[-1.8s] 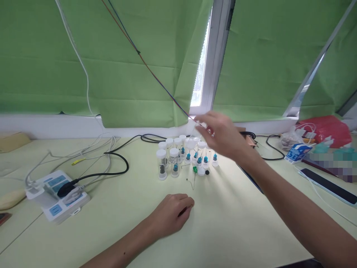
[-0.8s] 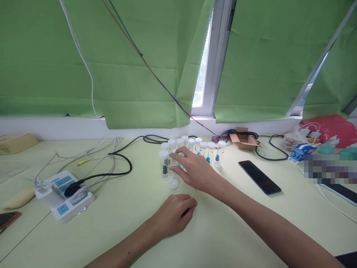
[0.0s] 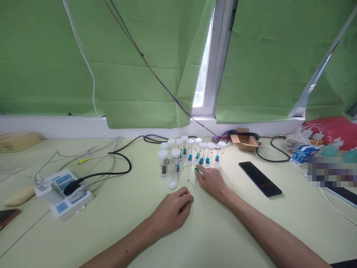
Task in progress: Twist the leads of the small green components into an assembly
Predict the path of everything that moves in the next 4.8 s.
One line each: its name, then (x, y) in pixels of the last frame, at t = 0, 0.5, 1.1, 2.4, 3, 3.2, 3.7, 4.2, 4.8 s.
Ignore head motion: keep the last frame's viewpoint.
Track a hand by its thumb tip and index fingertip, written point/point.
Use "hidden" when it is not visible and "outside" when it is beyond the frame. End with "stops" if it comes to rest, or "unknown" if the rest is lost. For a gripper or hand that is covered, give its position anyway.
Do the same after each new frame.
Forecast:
small green component: (196, 170) (196, 170) (196, 171) (184, 187) stops
left hand: (188, 204)/(193, 209) (189, 205)/(193, 209) (189, 204)/(194, 209) (184, 189)/(188, 188) (184, 190)/(187, 190) (184, 191)/(188, 189) (187, 192)/(188, 194) (188, 193)/(187, 193) (188, 191)/(190, 189)
right hand: (198, 171)/(196, 168) (198, 173)/(197, 170) (197, 174)/(198, 170) (186, 187)/(186, 189) (194, 177)/(192, 178) (192, 184)/(190, 181) (194, 184)/(194, 186) (194, 182)/(194, 185) (192, 178)/(194, 181)

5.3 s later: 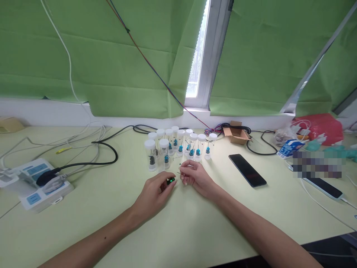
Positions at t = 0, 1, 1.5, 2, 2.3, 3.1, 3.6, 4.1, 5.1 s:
right hand: (180, 169)/(184, 168) (187, 162)/(185, 160) (187, 160)/(184, 161) (187, 160)/(185, 161) (186, 162)/(186, 164) (183, 164)/(184, 169) (182, 165)/(183, 169) (180, 167)/(180, 171) (185, 164)/(177, 166)

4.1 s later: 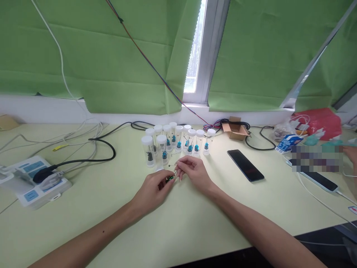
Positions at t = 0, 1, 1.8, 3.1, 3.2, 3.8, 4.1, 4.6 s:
right hand: (178, 163)/(178, 167) (183, 160)/(174, 162) (173, 158)/(168, 152) (170, 157)/(165, 157) (170, 157)/(166, 158) (170, 156)/(167, 157) (171, 157)/(169, 158) (178, 163)/(178, 166)

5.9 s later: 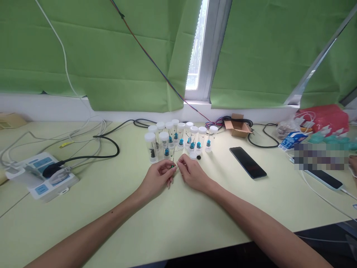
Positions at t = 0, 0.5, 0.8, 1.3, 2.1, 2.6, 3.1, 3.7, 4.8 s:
right hand: (179, 163)/(180, 168) (178, 164)/(180, 169) (178, 164)/(180, 169) (177, 164)/(178, 168) (177, 164)/(177, 169) (177, 165)/(177, 170) (177, 165)/(177, 170) (177, 165)/(176, 168) (180, 161)/(177, 161)

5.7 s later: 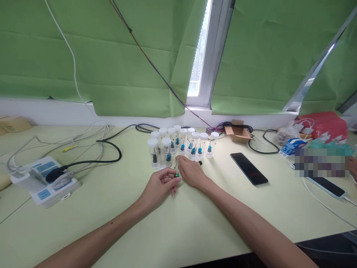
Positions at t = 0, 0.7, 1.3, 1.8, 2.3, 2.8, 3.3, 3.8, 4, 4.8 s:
right hand: (181, 165)/(176, 160) (181, 166)/(179, 163) (182, 167)/(179, 157) (183, 165)/(182, 159) (186, 165)/(185, 166) (186, 165)/(184, 167) (184, 166)/(178, 163) (185, 167)/(178, 168) stops

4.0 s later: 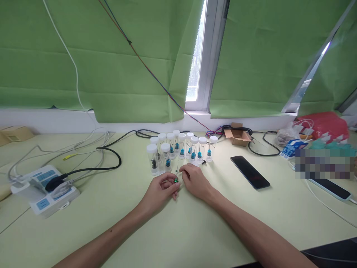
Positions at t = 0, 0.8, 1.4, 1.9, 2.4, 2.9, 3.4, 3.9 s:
right hand: (185, 172)/(178, 173) (183, 173)/(179, 172) (184, 167)/(185, 173) (185, 166)/(185, 171) (184, 168)/(183, 173) (182, 169)/(183, 174) stops

